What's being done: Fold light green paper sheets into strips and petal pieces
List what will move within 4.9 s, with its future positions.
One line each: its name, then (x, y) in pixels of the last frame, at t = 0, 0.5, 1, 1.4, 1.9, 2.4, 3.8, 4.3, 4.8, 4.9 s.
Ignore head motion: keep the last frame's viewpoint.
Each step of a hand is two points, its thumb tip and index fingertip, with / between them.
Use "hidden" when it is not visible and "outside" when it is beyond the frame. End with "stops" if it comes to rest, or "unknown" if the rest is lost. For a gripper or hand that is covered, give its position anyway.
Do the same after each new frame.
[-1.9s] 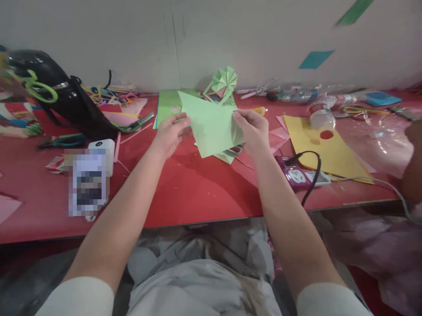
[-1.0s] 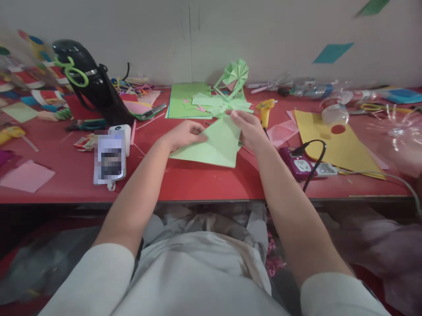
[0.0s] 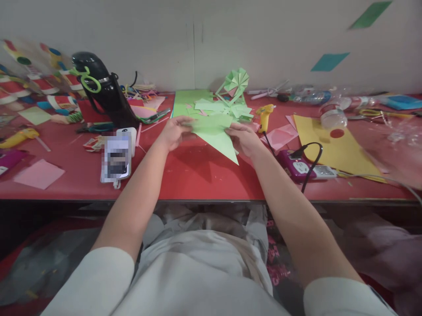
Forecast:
light green paper sheet: (214, 133) (213, 155) (204, 147) (204, 150) (205, 150) (204, 154) (204, 147) (205, 137) (207, 131) (206, 132)
left hand: (194, 126)/(195, 122) (212, 146)/(211, 142) (209, 140)/(207, 135) (213, 142)/(208, 136) (213, 145)/(208, 138) (212, 141)/(209, 139) (206, 133)/(203, 137) (206, 124)/(203, 123) (207, 125)/(205, 120) (207, 124)/(206, 119)
right hand: (224, 131)/(221, 129) (221, 142)/(215, 142) (214, 150)/(214, 147) (211, 152)/(218, 151) (211, 146)/(216, 149) (212, 147)/(216, 151) (215, 141)/(219, 145) (220, 129)/(214, 131) stops

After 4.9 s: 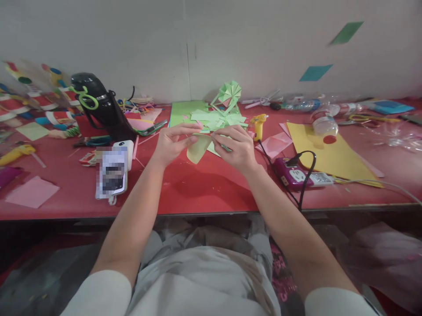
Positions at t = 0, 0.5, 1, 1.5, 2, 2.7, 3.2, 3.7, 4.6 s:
light green paper sheet: (201, 145) (201, 145) (200, 158) (200, 159) (199, 159) (199, 159) (199, 158) (201, 156) (200, 153)
left hand: (201, 138)/(200, 133) (200, 138)/(199, 135) (204, 143)/(201, 144) (205, 150)/(201, 144) (207, 149)/(201, 144) (208, 150)/(201, 144) (210, 150)/(202, 145) (198, 135)/(199, 141) (200, 134)/(198, 141)
right hand: (216, 141)/(208, 140) (214, 141)/(208, 143) (209, 149)/(215, 155) (209, 151)/(213, 157) (209, 151)/(213, 156) (208, 150)/(213, 156) (207, 149)/(209, 152) (211, 146)/(212, 149) (212, 142)/(213, 146)

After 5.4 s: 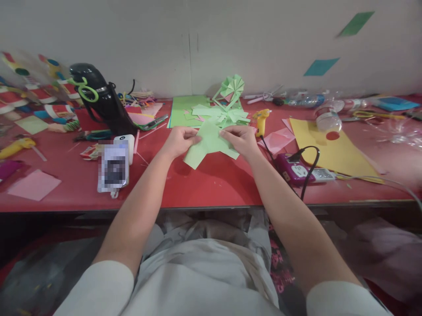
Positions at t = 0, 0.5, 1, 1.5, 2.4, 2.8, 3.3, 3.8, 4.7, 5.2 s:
light green paper sheet: (210, 142) (211, 139) (213, 135) (213, 135) (215, 158) (213, 171) (210, 170) (200, 156) (205, 165) (211, 157)
left hand: (207, 139)/(204, 138) (202, 142)/(200, 138) (200, 138)/(200, 140) (193, 135)/(193, 140) (203, 143)/(201, 147) (211, 150)/(207, 151) (209, 148)/(205, 149) (188, 135)/(186, 137) (196, 148)/(195, 149) (181, 144)/(180, 146)
right hand: (220, 133)/(220, 137) (223, 130)/(224, 134) (227, 127)/(227, 130) (226, 131)/(227, 135) (211, 146)/(213, 149) (209, 154)/(210, 156) (212, 153)/(215, 157) (217, 138)/(216, 143) (209, 149)/(206, 151) (215, 145)/(215, 147)

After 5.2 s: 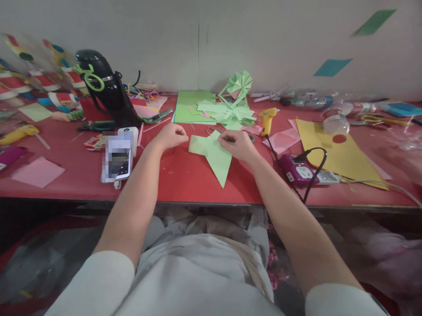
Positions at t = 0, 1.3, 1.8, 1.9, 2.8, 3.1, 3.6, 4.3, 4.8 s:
light green paper sheet: (215, 154) (202, 152) (210, 158) (210, 159) (209, 139) (200, 147) (207, 149) (199, 157) (200, 156)
left hand: (186, 139)/(185, 141) (191, 131)/(190, 135) (201, 139)/(204, 138) (205, 140)/(206, 141) (200, 128)/(205, 115) (202, 136)/(210, 122) (202, 135)/(210, 129) (203, 148)/(221, 134) (199, 148)/(206, 139)
right hand: (220, 141)/(220, 144) (223, 147)/(225, 152) (213, 143)/(213, 147) (212, 143)/(211, 147) (218, 132)/(219, 129) (212, 141)/(212, 140) (212, 136)/(212, 142) (209, 135)/(214, 139) (218, 139)/(222, 144)

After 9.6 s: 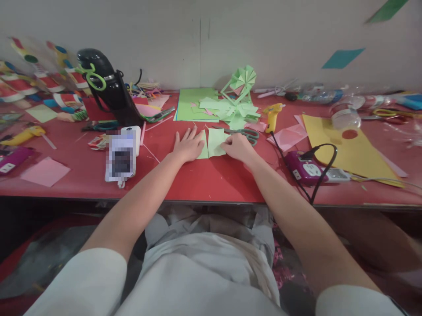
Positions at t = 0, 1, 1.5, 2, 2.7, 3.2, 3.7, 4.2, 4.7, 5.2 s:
light green paper sheet: (202, 147) (201, 146) (200, 151) (211, 134) (209, 127) (216, 143) (211, 139) (211, 146) stops
light green paper offcut: hidden (224, 133) (218, 125) (218, 125) (218, 125) (218, 125) hidden hidden hidden hidden
left hand: (204, 140)/(203, 131) (201, 139)/(201, 136) (202, 131)/(204, 127) (214, 135)/(207, 117) (200, 130)/(200, 127) (198, 130)/(203, 140) (209, 144)/(208, 132) (212, 138)/(208, 130) (215, 132)/(213, 131) (215, 133)/(212, 130)

